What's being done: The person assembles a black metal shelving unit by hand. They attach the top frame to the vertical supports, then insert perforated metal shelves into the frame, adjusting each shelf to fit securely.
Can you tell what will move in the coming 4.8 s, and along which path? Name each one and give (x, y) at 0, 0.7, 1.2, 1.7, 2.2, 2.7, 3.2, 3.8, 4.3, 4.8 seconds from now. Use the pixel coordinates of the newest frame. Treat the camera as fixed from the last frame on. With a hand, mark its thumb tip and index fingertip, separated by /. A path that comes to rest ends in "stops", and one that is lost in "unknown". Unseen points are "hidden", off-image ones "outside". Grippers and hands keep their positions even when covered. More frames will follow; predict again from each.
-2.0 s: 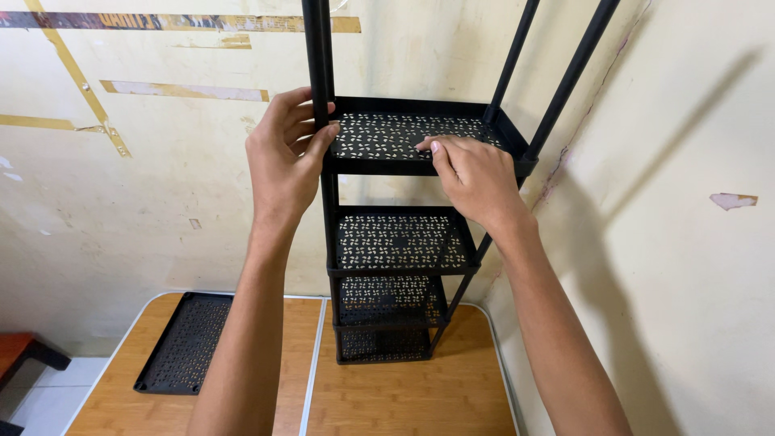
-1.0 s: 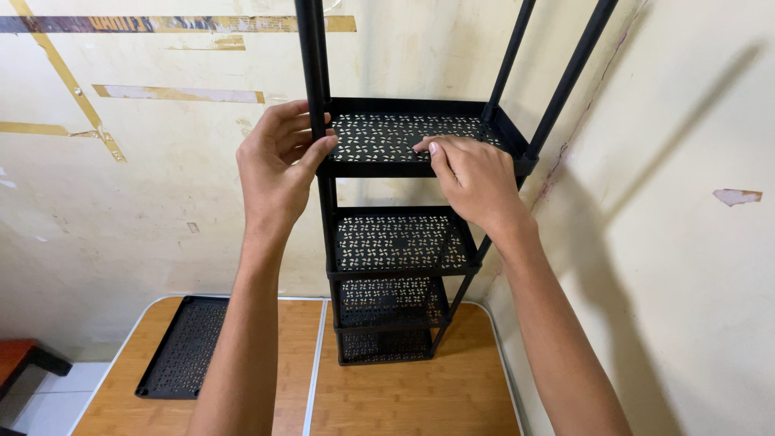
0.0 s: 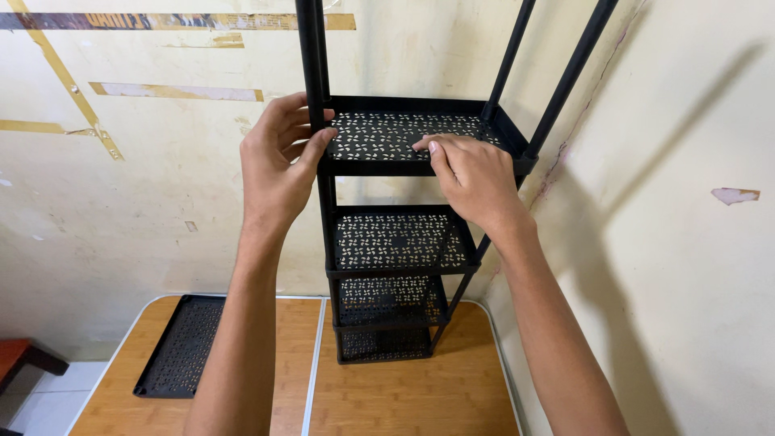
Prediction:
black support pole: (311, 61) (310, 60) (310, 58) (308, 59) (305, 62) (310, 57) (303, 49) (309, 47) (304, 47) (278, 90)
left hand: (330, 132)/(313, 96) (334, 130)/(310, 93) (332, 129)/(313, 92) (335, 131)/(302, 87) (326, 125)/(310, 93) (331, 127)/(313, 89) (329, 128)/(309, 100) (332, 122)/(314, 97) (327, 117)/(313, 98) (290, 198)/(292, 172)
right hand: (435, 142)/(422, 151) (435, 142)/(423, 151) (435, 143)/(423, 151) (436, 143)/(422, 150) (434, 143)/(420, 148) (432, 144)/(421, 148) (424, 150)/(415, 150) (407, 155)/(397, 153) (404, 162)/(394, 152) (319, 211)/(296, 162)

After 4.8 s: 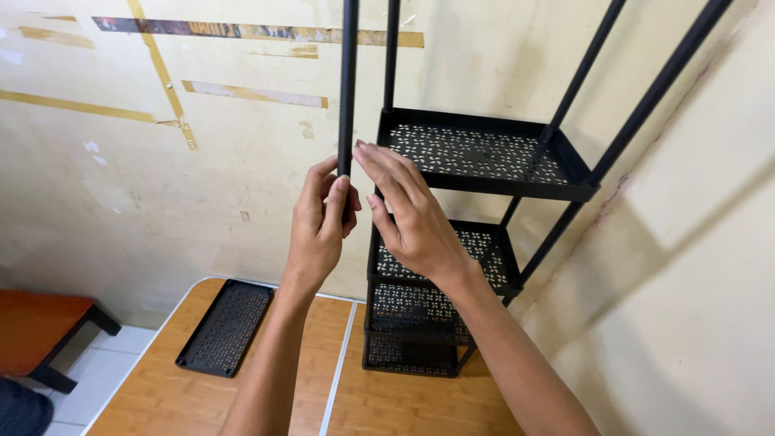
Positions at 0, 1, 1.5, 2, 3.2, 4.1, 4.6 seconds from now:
black support pole: (348, 85) (206, 216) (189, 243) (222, 273) (259, 318) (245, 309) (236, 303)
left hand: (344, 182)/(349, 159) (200, 270)/(191, 252) (179, 285)/(174, 270) (209, 302)/(205, 291) (245, 328)/(245, 321) (234, 246)/(235, 233) (254, 192)/(253, 176)
right hand: (369, 196)/(356, 149) (236, 230)/(223, 192) (226, 220)/(220, 190) (244, 259)/(237, 234) (261, 327)/(259, 304) (256, 242)/(251, 222) (256, 192)/(248, 171)

